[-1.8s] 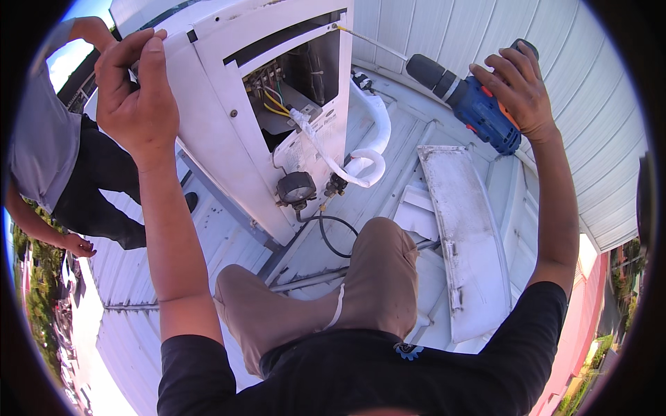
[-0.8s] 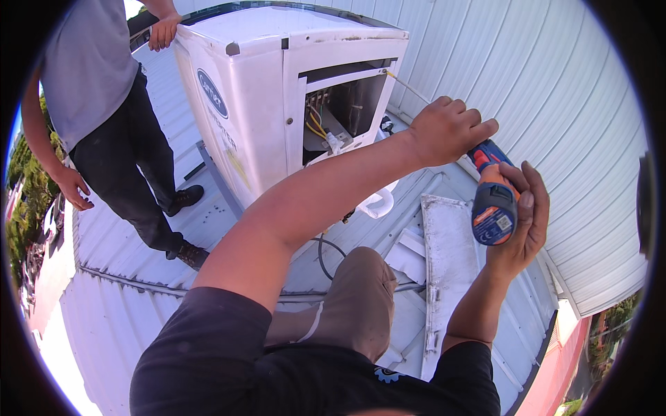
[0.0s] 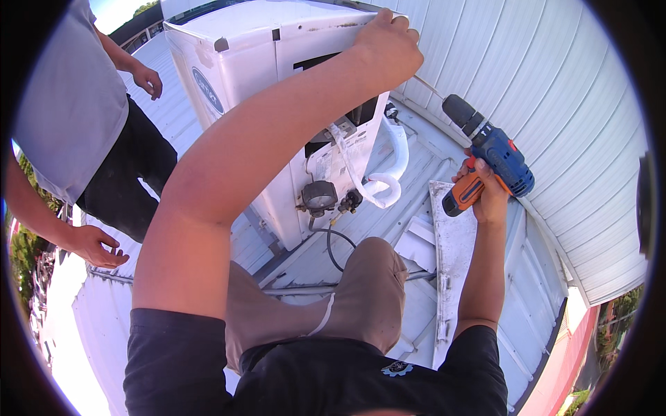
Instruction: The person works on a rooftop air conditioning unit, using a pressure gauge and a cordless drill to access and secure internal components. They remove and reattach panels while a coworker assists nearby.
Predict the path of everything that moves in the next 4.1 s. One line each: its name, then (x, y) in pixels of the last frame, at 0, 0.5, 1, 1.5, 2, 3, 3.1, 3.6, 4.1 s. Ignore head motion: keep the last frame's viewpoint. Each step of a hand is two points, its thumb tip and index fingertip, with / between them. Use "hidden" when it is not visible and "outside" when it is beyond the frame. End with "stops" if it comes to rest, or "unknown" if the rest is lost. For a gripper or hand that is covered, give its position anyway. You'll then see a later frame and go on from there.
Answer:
blue and orange cordless drill: (497, 161) (514, 175) (505, 225) (530, 228) (494, 220) (489, 235) (495, 236) (491, 225) (475, 201)
black drill battery pack: (452, 205) (465, 216) (432, 228) (380, 232) (392, 229) (396, 233) (404, 227) (416, 217) (417, 223)
left hand: (393, 67)/(405, 58) (388, 51)/(382, 49) (437, 190)/(425, 172) (374, 234)/(374, 221) (395, 233)/(394, 206) (405, 232)/(407, 214) (404, 188)/(407, 179) (386, 56)/(378, 52) (381, 49)/(390, 45)
right hand: (476, 160)/(471, 151) (489, 172)/(486, 167) (487, 218)/(473, 205) (537, 230)/(521, 206) (493, 222)/(469, 187) (472, 231)/(463, 202) (478, 227)/(472, 201) (477, 221)/(471, 198) (455, 201)/(449, 184)

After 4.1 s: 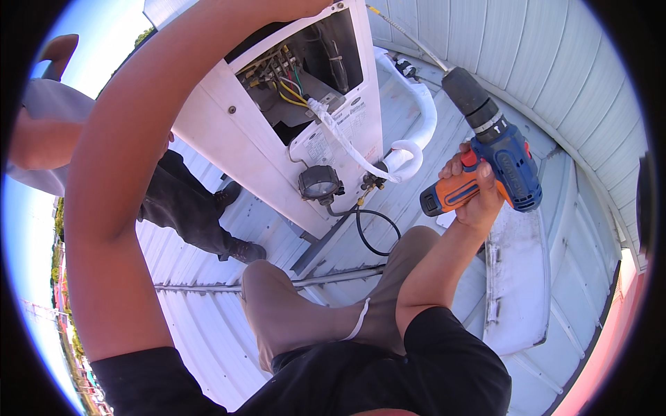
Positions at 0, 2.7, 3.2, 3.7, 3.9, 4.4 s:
blue and orange cordless drill: (504, 163) (504, 273) (497, 269) stops
black drill battery pack: (431, 202) hidden (500, 306) stops
right hand: (482, 164)/(474, 142) (507, 285)/(516, 276) (349, 236)/(358, 234) (344, 234)/(347, 227) (342, 236)/(344, 226) (323, 243)/(325, 234)

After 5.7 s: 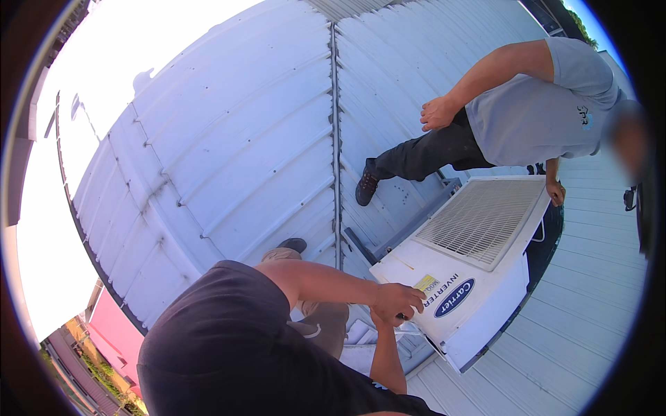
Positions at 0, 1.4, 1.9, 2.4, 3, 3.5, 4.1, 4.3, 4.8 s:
left hand: (398, 321)/(401, 318) (183, 164)/(185, 167) (204, 73)/(207, 75) (253, 26)/(254, 29) (340, 26)/(337, 30) (338, 58)/(336, 62) outside/(381, 0) (378, 23)/(377, 26) (435, 15)/(429, 18)
right hand: (367, 299)/(371, 294) (393, 154)/(394, 155) (352, 163)/(350, 171) (360, 158)/(357, 163) (476, 91)/(472, 95) (476, 101)/(472, 105) (488, 62)/(486, 68) (489, 57)/(487, 62) (479, 22)/(476, 24)

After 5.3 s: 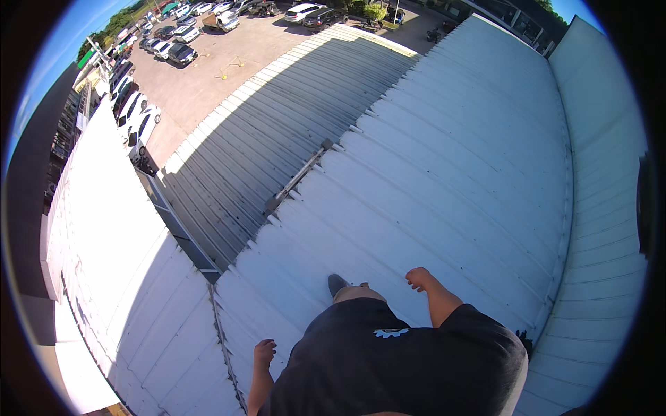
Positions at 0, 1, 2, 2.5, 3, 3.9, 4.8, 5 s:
left hand: (273, 344)/(275, 341) (319, 366)/(319, 363) (399, 358)/(400, 355) (337, 405)/(337, 403) (379, 391)/(380, 387) outside unknown
right hand: (405, 279)/(405, 280) (412, 254)/(412, 254) (354, 255)/(350, 249) (312, 289)/(312, 281) (255, 312)/(257, 304) outside outside outside

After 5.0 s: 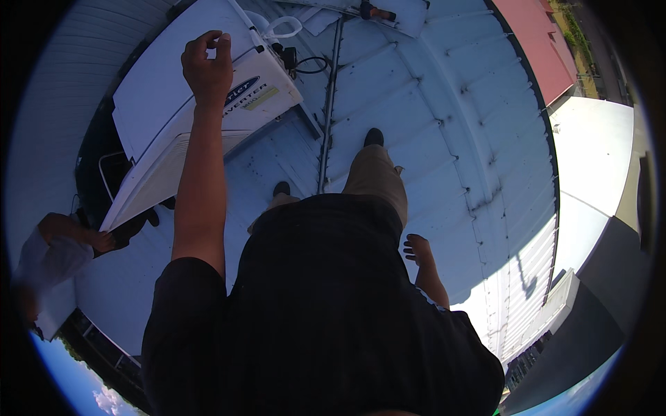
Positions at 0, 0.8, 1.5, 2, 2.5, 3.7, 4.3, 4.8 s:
left hand: (226, 40)/(221, 39) (202, 60)/(196, 65) (209, 82)/(202, 87) (212, 81)/(203, 88) (213, 84)/(201, 91) (214, 85)/(200, 95) (216, 84)/(209, 91) (215, 84)/(205, 90)
right hand: (408, 235)/(407, 235) (461, 153)/(457, 154) (457, 38)/(452, 41) (466, 40)/(465, 45) outside outside outside outside

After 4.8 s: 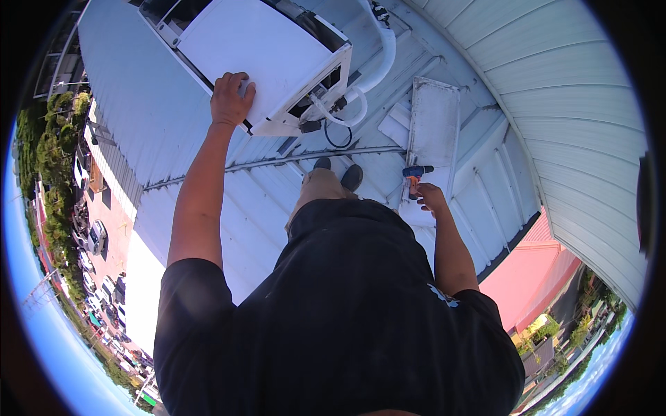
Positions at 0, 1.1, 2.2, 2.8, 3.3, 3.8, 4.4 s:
left hand: (251, 86)/(246, 78) (245, 106)/(239, 90) (237, 105)/(231, 93) (244, 105)/(241, 89) (260, 91)/(258, 78) (269, 83)/(266, 73) (267, 83)/(266, 73)
right hand: (417, 187)/(415, 186) (372, 24)/(348, 33) (368, 17)/(345, 28) (354, 18)/(346, 32) (352, 21)/(357, 32) (360, 16)/(365, 30) (368, 16)/(368, 31)

